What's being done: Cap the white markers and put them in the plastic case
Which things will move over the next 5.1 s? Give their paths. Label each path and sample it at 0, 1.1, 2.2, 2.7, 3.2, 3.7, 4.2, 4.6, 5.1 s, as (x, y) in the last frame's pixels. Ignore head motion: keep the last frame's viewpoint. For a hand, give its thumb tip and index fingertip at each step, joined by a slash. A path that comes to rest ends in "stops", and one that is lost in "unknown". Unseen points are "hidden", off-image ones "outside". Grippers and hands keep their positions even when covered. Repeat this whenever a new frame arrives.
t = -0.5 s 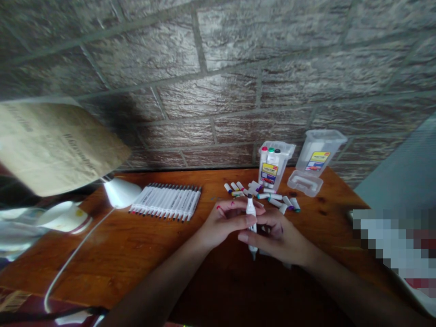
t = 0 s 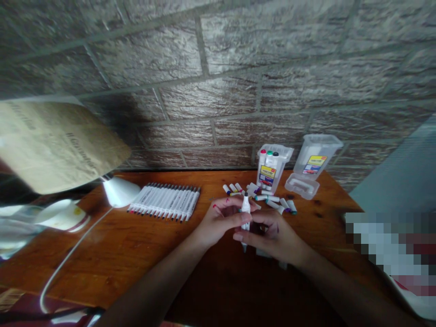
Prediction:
white dual-tip marker: (245, 221) (246, 226) (247, 225) (246, 225) (247, 225) (245, 228) (243, 231) (243, 229) (248, 231)
right hand: (235, 236)/(236, 234) (236, 241)/(239, 245) (237, 233)/(240, 243) (237, 238)/(239, 244) (237, 237)/(239, 245) (239, 243)/(242, 251) (238, 243)/(234, 256) (233, 247)/(232, 246) (241, 246)/(233, 254)

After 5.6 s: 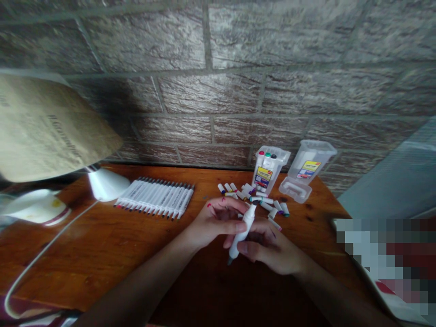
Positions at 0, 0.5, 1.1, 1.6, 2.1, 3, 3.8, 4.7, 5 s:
white dual-tip marker: (242, 233) (243, 230) (241, 226) (238, 214) (257, 202) (254, 243) (252, 247) stops
left hand: (245, 228)/(247, 215) (244, 225)/(247, 213) (237, 209)/(240, 202) (232, 196)/(235, 195) (240, 216)/(241, 202) (253, 251)/(252, 241) (252, 261)/(251, 243) (255, 261)/(262, 248) (257, 264)/(264, 246)
right hand: (236, 248)/(228, 255) (235, 246)/(227, 252) (239, 241)/(235, 227) (247, 219)/(235, 215) (272, 197)/(261, 190) (263, 243)/(248, 221) (262, 252)/(249, 229) (261, 249)/(244, 229) (261, 246)/(245, 225)

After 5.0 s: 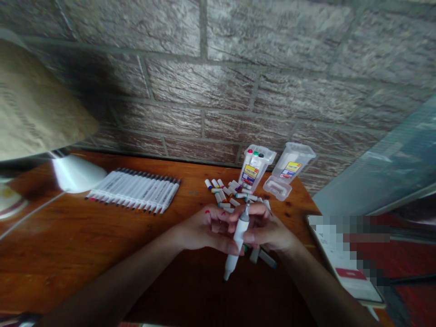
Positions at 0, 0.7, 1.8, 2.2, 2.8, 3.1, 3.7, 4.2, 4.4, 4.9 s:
white dual-tip marker: (236, 243) (234, 241) (219, 199) (209, 190) (215, 196) (231, 219) (233, 224) (232, 224) (232, 221) (231, 220)
white marker cap with purple end: hidden hidden (233, 218) (233, 218) (232, 219) (246, 197) (257, 188) (253, 195) (247, 198) (244, 197)
left hand: (239, 259)/(246, 242) (241, 265)/(243, 244) (224, 196)/(224, 196) (212, 179)/(212, 186) (219, 191)/(219, 190) (236, 224)/(236, 214) (239, 238)/(238, 224) (239, 232)/(239, 222) stops
right hand: (243, 241)/(229, 222) (244, 238)/(230, 217) (254, 186)/(249, 187) (237, 207)/(233, 207) (230, 221)/(228, 221) (239, 199)/(233, 194) (262, 186)/(262, 189) (262, 188)/(258, 183) (255, 194)/(252, 187) (238, 210)/(235, 198)

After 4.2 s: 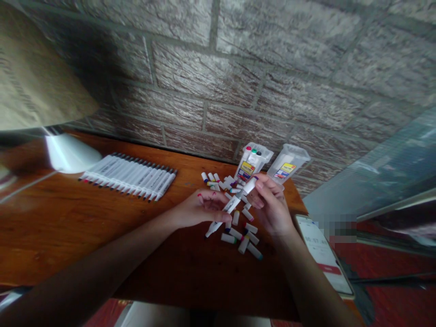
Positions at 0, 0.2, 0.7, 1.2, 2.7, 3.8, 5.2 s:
white dual-tip marker: (225, 213) (226, 211) (225, 209) (227, 209) (235, 198) (238, 199) (230, 199)
white marker cap with purple end: (249, 186) (243, 189) (240, 188) (235, 183) (245, 178) (249, 187) (257, 181)
left hand: (232, 221)/(232, 212) (233, 221)/(232, 212) (233, 219)/(231, 210) (233, 208)/(237, 209) (236, 212)/(234, 211) (234, 207)/(233, 202) (234, 209)/(232, 205)
right hand: (257, 182)/(254, 177) (250, 187)/(248, 181) (232, 201)/(231, 189) (231, 199)/(229, 191) (241, 188)/(233, 184) (242, 180)/(231, 190) (265, 174)/(255, 176)

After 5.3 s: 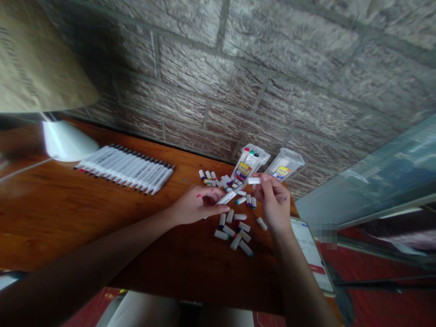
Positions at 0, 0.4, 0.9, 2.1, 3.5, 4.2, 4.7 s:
white dual-tip marker: (226, 199) (228, 201) (228, 201) (251, 201) (211, 173) (211, 177) (209, 173)
white marker cap with purple end: (254, 181) (242, 191) (245, 192) (268, 187) (205, 155) (202, 158) (195, 153)
white marker cap with purple end: hidden hidden hidden hidden (251, 197) (250, 186) (225, 195)
left hand: (229, 209)/(229, 205) (229, 215)/(230, 206) (229, 214)/(230, 209) (220, 185)/(221, 196) (214, 173)/(212, 174) (215, 175)/(210, 174) (212, 171)/(205, 172)
right hand: (262, 176)/(252, 176) (246, 182)/(239, 189) (236, 186)/(234, 195) (281, 173)/(265, 201) (247, 199)/(245, 197) (246, 190)/(243, 186) (227, 200)/(222, 193)

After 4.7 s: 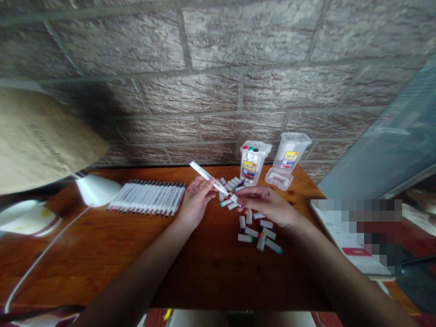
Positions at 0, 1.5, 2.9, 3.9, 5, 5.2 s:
white dual-tip marker: (214, 182) (232, 190) (258, 185) (269, 196) (265, 196) (265, 203)
white marker cap with purple end: (196, 167) (213, 185) (248, 205) (252, 215) (249, 219) (250, 222)
white marker cap with purple end: (235, 198) (250, 194) (269, 165) (285, 179) (278, 177) (280, 185)
left hand: (216, 179)/(211, 181) (218, 181)/(224, 186) (235, 206)/(239, 202) (236, 206)/(240, 206) stops
right hand: (238, 202)/(233, 197) (244, 188)/(240, 184) (259, 172)/(259, 172) (292, 166)/(281, 189) (286, 164)/(273, 192) (286, 168)/(275, 191)

